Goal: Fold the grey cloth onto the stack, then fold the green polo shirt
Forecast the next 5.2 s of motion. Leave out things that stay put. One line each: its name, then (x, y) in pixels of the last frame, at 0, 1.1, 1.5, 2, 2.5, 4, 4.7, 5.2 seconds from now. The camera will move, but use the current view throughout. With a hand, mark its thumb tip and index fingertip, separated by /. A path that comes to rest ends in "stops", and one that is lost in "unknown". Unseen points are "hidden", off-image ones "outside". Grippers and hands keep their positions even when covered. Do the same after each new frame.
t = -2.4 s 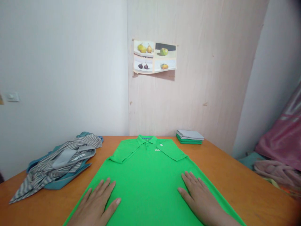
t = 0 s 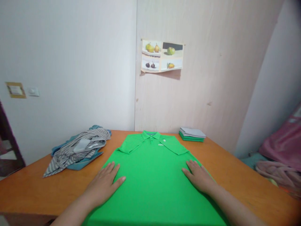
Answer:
left hand: (125, 179)/(119, 167) (123, 177)/(118, 165) (123, 178)/(119, 164) (122, 179)/(119, 165) (122, 179)/(119, 165) (126, 179)/(121, 167) (125, 192)/(125, 178) (93, 219)/(95, 208)

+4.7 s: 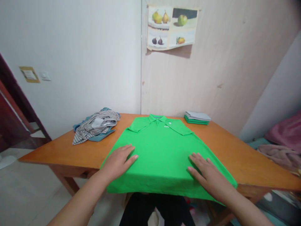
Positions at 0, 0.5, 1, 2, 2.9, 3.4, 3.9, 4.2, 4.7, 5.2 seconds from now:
green polo shirt: (161, 149) (161, 149) (161, 151) (166, 171) (175, 149) (168, 138) (165, 138) (162, 141) (161, 138) (160, 138)
left hand: (136, 157)/(135, 149) (114, 171)/(115, 165) (110, 182)/(112, 179) (63, 214)/(75, 194) (60, 128)/(72, 119) (103, 102)/(107, 100) (122, 105)/(123, 105) (127, 117)/(126, 116) (128, 111)/(128, 110) (128, 110)/(129, 111)
right hand: (190, 170)/(189, 158) (226, 182)/(222, 173) (228, 198)/(224, 193) unknown

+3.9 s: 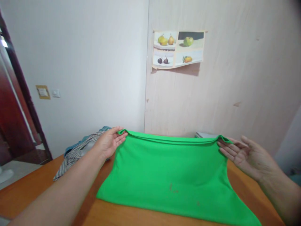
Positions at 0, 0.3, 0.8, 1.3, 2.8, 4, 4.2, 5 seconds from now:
green polo shirt: (173, 177) (169, 178) (168, 172) (166, 171) (166, 172) (164, 173) stops
left hand: (121, 130)/(122, 129) (126, 142)/(125, 141) (129, 132)/(129, 132) (130, 131)/(131, 132) (160, 144)/(160, 143) (164, 153)/(158, 145) (164, 153)/(158, 145) unknown
right hand: (239, 137)/(229, 140) (225, 148)/(221, 149) (211, 143)/(210, 143) (207, 143)/(207, 143) (177, 144)/(175, 143) (165, 152)/(170, 146) (165, 151)/(170, 146) (189, 154)/(195, 151)

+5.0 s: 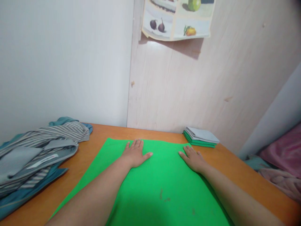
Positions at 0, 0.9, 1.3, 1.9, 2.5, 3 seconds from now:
right hand: (179, 153)/(184, 148) (191, 170)/(195, 161) (210, 188)/(210, 175) (209, 191)/(209, 177) (180, 170)/(185, 160) (178, 170)/(185, 160)

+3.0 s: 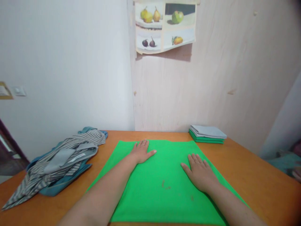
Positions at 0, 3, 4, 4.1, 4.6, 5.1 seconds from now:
left hand: (155, 151)/(149, 142) (120, 188)/(116, 171) (150, 195)/(149, 171) (150, 196)/(149, 173) (163, 194)/(158, 170) (163, 198)/(158, 169)

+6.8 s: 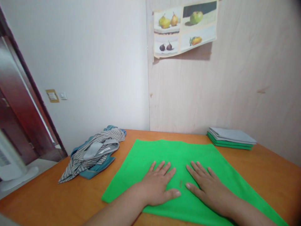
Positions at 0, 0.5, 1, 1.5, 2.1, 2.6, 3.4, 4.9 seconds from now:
right hand: (188, 186)/(186, 167) (186, 187)/(184, 168) (186, 186)/(185, 168) (182, 198)/(182, 176) (212, 189)/(217, 175) (220, 190)/(226, 176) (218, 185)/(227, 173) (190, 148)/(196, 144)

